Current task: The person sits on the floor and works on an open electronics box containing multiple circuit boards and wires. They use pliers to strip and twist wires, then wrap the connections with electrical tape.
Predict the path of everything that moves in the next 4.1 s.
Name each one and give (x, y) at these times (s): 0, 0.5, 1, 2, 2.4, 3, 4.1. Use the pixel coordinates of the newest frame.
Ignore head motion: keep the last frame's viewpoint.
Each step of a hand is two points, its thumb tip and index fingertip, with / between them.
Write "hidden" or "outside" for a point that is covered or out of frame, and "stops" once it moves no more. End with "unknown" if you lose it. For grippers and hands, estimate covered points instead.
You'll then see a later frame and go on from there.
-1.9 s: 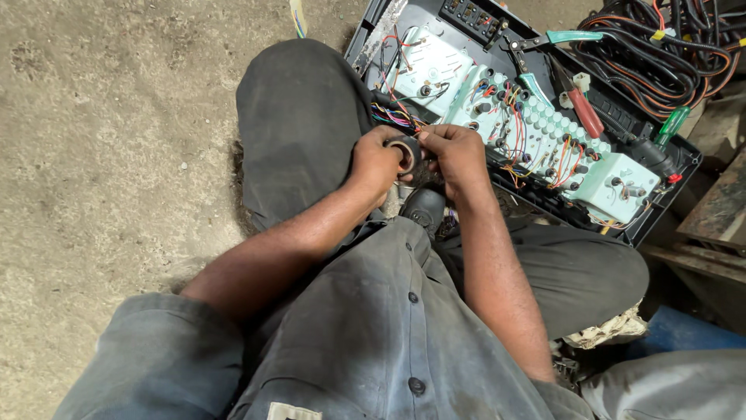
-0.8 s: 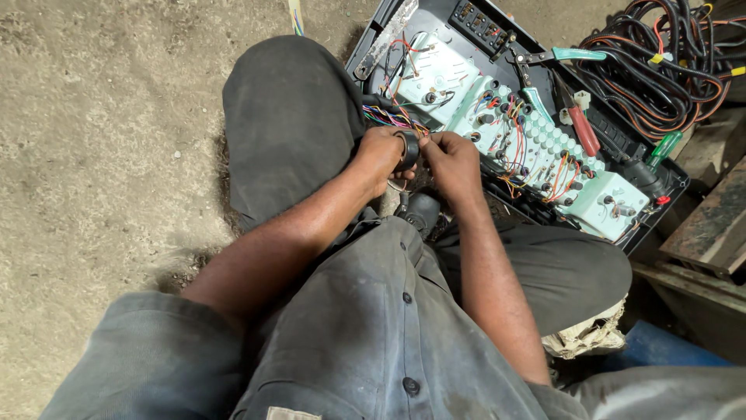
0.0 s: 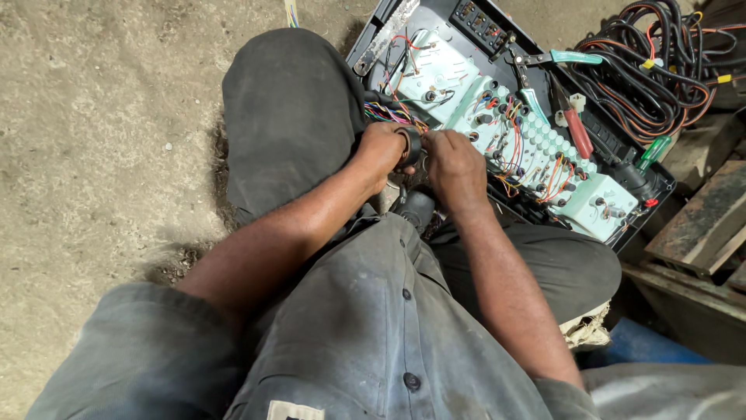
black electrical tape roll: (409, 146) (411, 149) (409, 151) (408, 154) (406, 152) (406, 155) (380, 132)
multicolored wire harness with white connector: (390, 113) (390, 112) (389, 114) (389, 115) (389, 115) (387, 116) (408, 132)
left hand: (409, 139)/(422, 135) (409, 144)/(422, 134) (407, 146)/(422, 134) (407, 147)/(425, 133) (407, 146)/(426, 132) (407, 147)/(425, 134) (379, 132)/(382, 129)

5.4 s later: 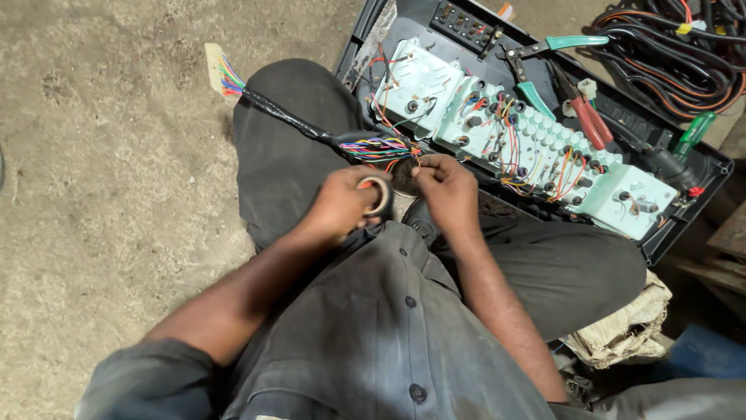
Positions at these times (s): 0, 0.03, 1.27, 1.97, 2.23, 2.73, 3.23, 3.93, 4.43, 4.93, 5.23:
black electrical tape roll: (375, 195) (380, 194) (389, 198) (426, 244) (458, 323) hidden hidden hidden (415, 206) (402, 184) (406, 179)
left hand: (378, 190)/(389, 180) (384, 190)/(394, 180) (397, 194)/(404, 188) (410, 225)/(426, 208) (457, 295)/(484, 286) outside outside outside (411, 205)/(419, 200) (410, 181)/(410, 175) (413, 179)/(409, 178)
right hand: (417, 168)/(418, 163) (415, 168)/(415, 163) (431, 150)/(413, 162) (412, 176)/(405, 173) (407, 182)/(401, 172) (408, 170)/(398, 175) (410, 168)/(401, 172) (414, 172)/(405, 174) (420, 169)/(410, 169) (419, 172)/(413, 172) (429, 163)/(426, 171)

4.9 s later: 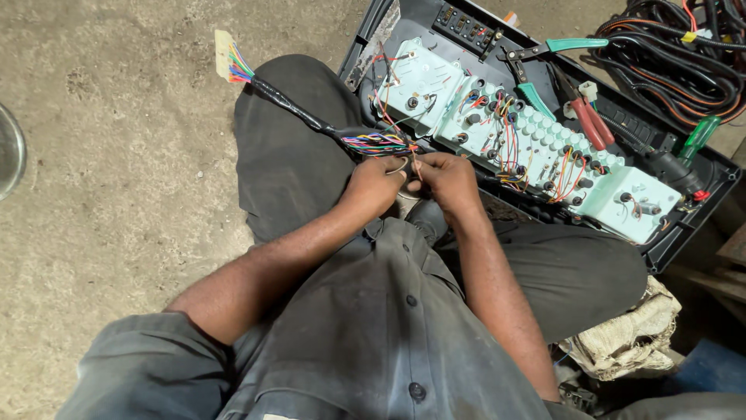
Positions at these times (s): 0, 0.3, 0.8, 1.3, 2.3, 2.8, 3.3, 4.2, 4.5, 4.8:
black electrical tape roll: (397, 175) (401, 170) (401, 165) (403, 162) (432, 143) (425, 172) (436, 149) (423, 177) (428, 150) (429, 147)
left hand: (404, 171)/(406, 167) (408, 169)/(405, 169) (402, 162)/(402, 154) (399, 169)/(399, 158) (407, 157)/(419, 149) (420, 159)/(423, 168) (399, 146)/(407, 151) (418, 149)/(421, 163) (403, 147)/(411, 153) (410, 145)/(413, 157)
right hand: (415, 163)/(408, 164) (424, 155)/(421, 163) (432, 158)/(433, 158) (421, 165)/(424, 161) (413, 161)/(421, 156) (428, 150)/(428, 158) (426, 168)/(433, 167) (431, 155)/(429, 160) (429, 170)/(432, 167) (416, 178)/(416, 171)

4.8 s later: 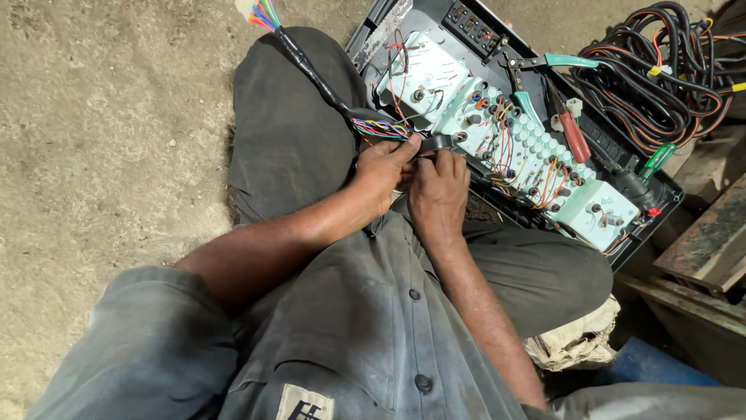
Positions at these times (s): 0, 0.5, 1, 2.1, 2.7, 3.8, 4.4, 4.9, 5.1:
black electrical tape roll: (436, 144) (407, 161) (440, 151) (411, 171) (412, 172) (405, 171) (440, 147) (399, 176) (433, 160)
right hand: (420, 173)/(420, 166) (426, 160)/(421, 166) (418, 172)/(423, 168) (425, 170)/(429, 167) (425, 168)/(430, 148) (415, 169)/(434, 151) (437, 157)/(464, 140) (409, 173)/(431, 152) (421, 155)/(426, 148)

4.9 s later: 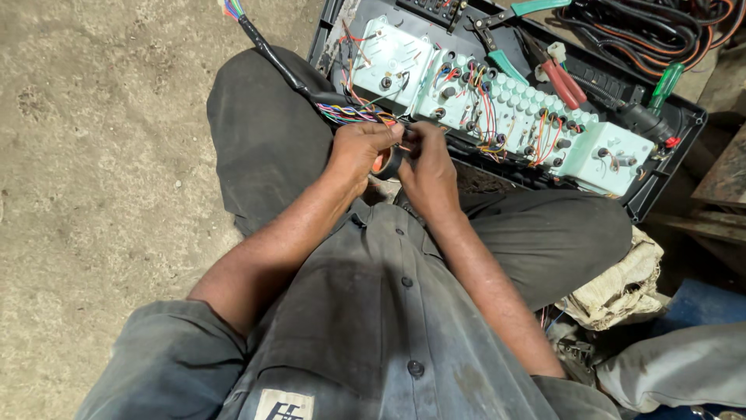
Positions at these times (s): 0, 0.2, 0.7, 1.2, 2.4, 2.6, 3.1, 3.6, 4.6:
black electrical tape roll: (388, 162) (419, 138) (403, 131) (386, 163) (403, 6) stops
multicolored wire harness with white connector: (346, 113) (347, 112) (345, 113) (347, 113) (345, 111) (348, 109) (356, 127) (351, 132) (350, 131)
red-handled needle-nose pliers: (552, 72) (552, 72) (552, 72) (552, 72) (552, 72) (553, 61) (552, 64) (613, 69) (413, 99)
left hand: (400, 126)/(395, 140) (395, 123)/(397, 137) (394, 120)/(395, 132) (383, 147)/(393, 131) outside (320, 107)/(309, 77) (336, 115)/(326, 96) (385, 110)/(375, 105) (383, 92)/(367, 75)
right hand: (398, 157)/(415, 130) (407, 136)/(411, 128) (396, 150)/(418, 118) (385, 136)/(389, 138) (422, 149)/(422, 128) (557, 84)/(563, 67) (545, 79)/(564, 78) (578, 103)/(578, 106) (429, 126)/(448, 119)

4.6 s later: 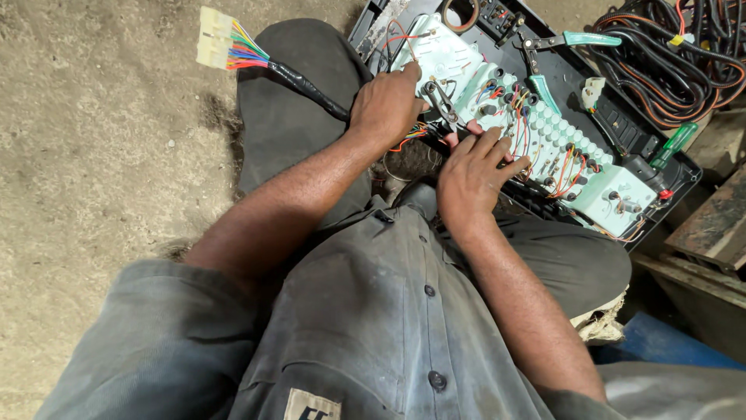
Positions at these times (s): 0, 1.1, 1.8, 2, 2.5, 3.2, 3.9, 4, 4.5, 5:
red-handled needle-nose pliers: (450, 117) (443, 122) (445, 121) (452, 118) (453, 142) (493, 121) (495, 119) (493, 118) stops
left hand: (423, 104)/(409, 82) (422, 106)/(417, 77) (427, 103)/(417, 77) (418, 98)/(418, 75) (426, 94)/(420, 82) (430, 90)/(421, 87) (428, 93)/(422, 84) (426, 100)/(421, 90) (430, 101)/(421, 87) (421, 99)/(416, 87)
right hand: (459, 146)/(478, 142) (442, 149)/(461, 149) (445, 144)/(465, 138) (452, 141)/(467, 142) (449, 170)/(459, 165) (483, 152)/(491, 139) (482, 141)/(491, 140) (481, 142)/(491, 140) (478, 141)/(488, 142) (475, 143)/(490, 142)

